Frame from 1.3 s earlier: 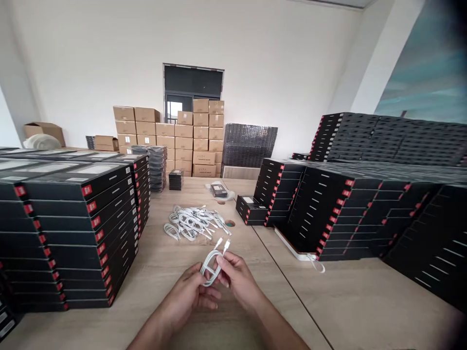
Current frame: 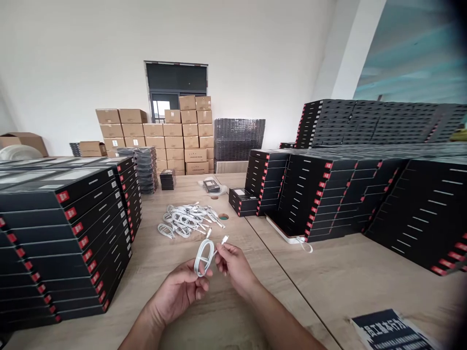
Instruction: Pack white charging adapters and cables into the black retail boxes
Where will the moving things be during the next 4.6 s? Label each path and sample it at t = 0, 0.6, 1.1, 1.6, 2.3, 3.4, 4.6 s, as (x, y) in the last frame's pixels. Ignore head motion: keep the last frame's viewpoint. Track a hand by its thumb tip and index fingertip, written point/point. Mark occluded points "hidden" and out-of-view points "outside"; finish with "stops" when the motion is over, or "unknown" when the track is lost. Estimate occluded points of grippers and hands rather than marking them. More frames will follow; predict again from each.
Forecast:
coiled white charging cable: (204, 258) (204, 256) (201, 258) (203, 260) (207, 261) (223, 269) (201, 252)
left hand: (200, 274)/(203, 269) (197, 257)/(199, 273) (193, 250)/(190, 272) (198, 254)/(195, 273) (201, 256)/(202, 264) (220, 286)/(225, 284) (206, 257)/(213, 256)
right hand: (217, 241)/(218, 257) (219, 237)/(216, 251) (208, 257)/(212, 273) (211, 251)/(206, 241) (219, 237)/(221, 239) (227, 235)/(232, 244) (211, 256)/(204, 260)

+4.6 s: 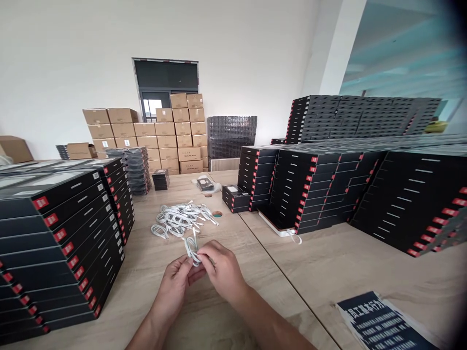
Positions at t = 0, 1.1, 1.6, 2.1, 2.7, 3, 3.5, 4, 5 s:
coiled white charging cable: (193, 251) (186, 252) (188, 247) (198, 254) (201, 248) (198, 246) (197, 255) (197, 259) (195, 269)
left hand: (197, 255)/(204, 253) (195, 255)/(199, 250) (195, 254)/(198, 249) (192, 269)/(201, 265) (200, 267)/(206, 249) (200, 266)/(200, 248) (192, 252)/(194, 260) (191, 256)/(189, 270) (199, 274)/(198, 273)
right hand: (202, 253)/(195, 259) (200, 255)/(196, 258) (196, 258)/(188, 265) (200, 255)/(198, 237) (212, 235)/(210, 240) (210, 234)/(208, 239) (205, 241)/(204, 244) (213, 234)/(210, 240) (199, 267)/(200, 263)

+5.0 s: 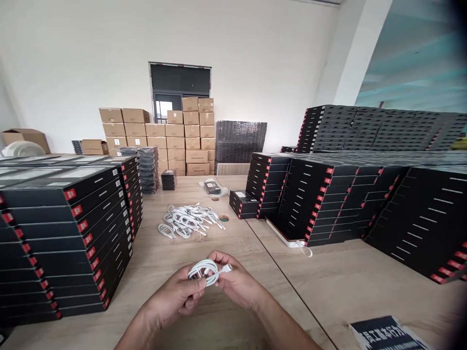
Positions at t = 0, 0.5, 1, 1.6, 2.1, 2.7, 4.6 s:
coiled white charging cable: (204, 272) (206, 267) (205, 264) (203, 257) (211, 261) (218, 274) hidden
left hand: (209, 277)/(206, 276) (210, 270)/(208, 272) (210, 268)/(207, 271) (208, 259)/(206, 264) (211, 258)/(214, 266) (221, 268)/(225, 278) (187, 252)/(165, 227)
right hand: (209, 270)/(210, 266) (211, 262)/(213, 264) (212, 259)/(213, 263) (205, 256)/(205, 260) (215, 253)/(208, 245) (219, 242)/(213, 251) (191, 276)/(191, 248)

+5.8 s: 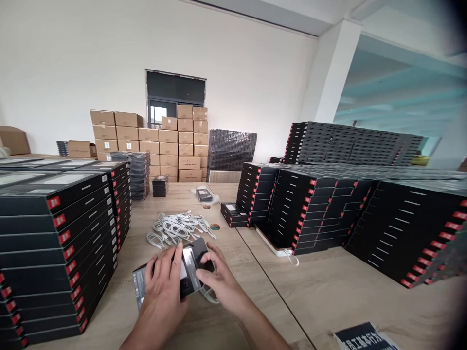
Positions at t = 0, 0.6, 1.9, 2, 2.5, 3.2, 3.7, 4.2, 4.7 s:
coiled white charging cable: (210, 294) (210, 294) (202, 271) (199, 275) (190, 268) (190, 271) (189, 274) (181, 275) (184, 277)
black retail box with window: (169, 275) (124, 304) stops
clear plastic tray with white adapter: hidden (188, 293) (182, 263) (183, 265) (177, 258) (181, 260) (179, 261) (171, 262) (178, 260)
left hand: (174, 288)/(183, 244) (180, 268)/(180, 267) (186, 260)/(186, 255) (186, 261)/(188, 255) (186, 266)/(179, 255) (190, 271)/(182, 258) (192, 268)/(185, 260) (187, 270)/(177, 257) (179, 265)/(179, 251)
right hand: (199, 268)/(202, 266) (212, 253)/(210, 254) (208, 249)/(202, 257) (207, 251)/(198, 263) (196, 267)/(193, 245) (203, 261)/(198, 256) (196, 263)/(195, 263) (194, 267)/(187, 261) (198, 258)/(194, 258)

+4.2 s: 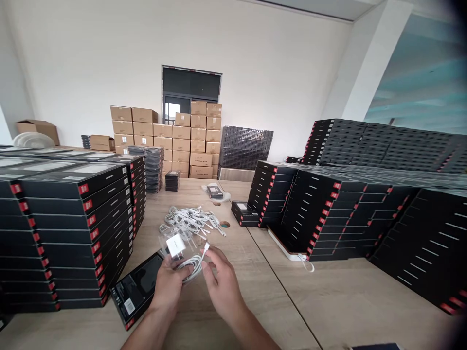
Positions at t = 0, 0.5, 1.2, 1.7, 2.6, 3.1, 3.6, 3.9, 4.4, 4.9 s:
coiled white charging cable: (191, 267) (193, 270) (200, 280) (200, 285) (191, 286) (192, 284) (188, 277) (191, 280) (193, 283) (196, 292)
clear plastic tray with white adapter: (182, 255) (189, 253) (195, 263) (197, 268) (190, 268) (190, 267) (185, 263) (187, 265) (190, 267) (194, 273)
left hand: (197, 264)/(187, 251) (190, 258)/(190, 245) (200, 266)/(194, 237) (201, 272)/(199, 243) (190, 273)/(191, 244) (190, 270)/(188, 243) (180, 267)/(184, 237) (182, 268)/(187, 242) (188, 274)/(192, 240) (190, 280)/(198, 252)
right hand: (204, 261)/(197, 255) (209, 253)/(204, 253) (213, 250)/(211, 254) (209, 256)/(203, 244) (204, 275)/(198, 244) (206, 263)/(195, 244) (213, 255)/(207, 239) (211, 258)/(204, 246) (204, 282)/(195, 264) (213, 256)/(207, 245)

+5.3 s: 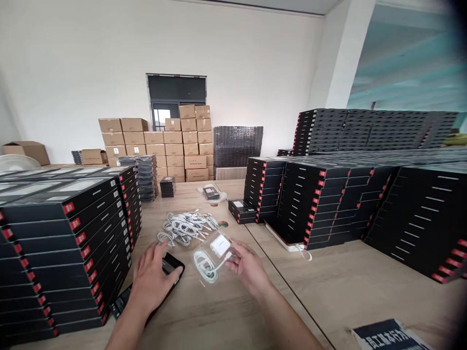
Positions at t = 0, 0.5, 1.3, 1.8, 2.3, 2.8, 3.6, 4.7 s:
coiled white charging cable: (206, 266) (193, 249) (217, 270) (212, 289) (211, 278) (211, 281) (228, 261) hidden
black retail box with window: (147, 289) (161, 288) (191, 275) (201, 284) (199, 279) (200, 280) (216, 266) outside
clear plastic tray with white adapter: (213, 258) (205, 244) (215, 255) (203, 286) (200, 279) (201, 282) (219, 255) hidden
left hand: (178, 268)/(171, 246) (184, 284)/(183, 248) (206, 297)/(193, 241) (200, 273)/(182, 241) (183, 262)/(182, 255) (185, 263)/(192, 262) (204, 284)/(202, 251) outside
right hand: (230, 242)/(229, 242) (229, 243)/(229, 229) (220, 261)/(215, 248) (226, 248)/(218, 235) (218, 259)/(217, 257) (215, 260)/(211, 261) (239, 238)/(237, 237) unknown

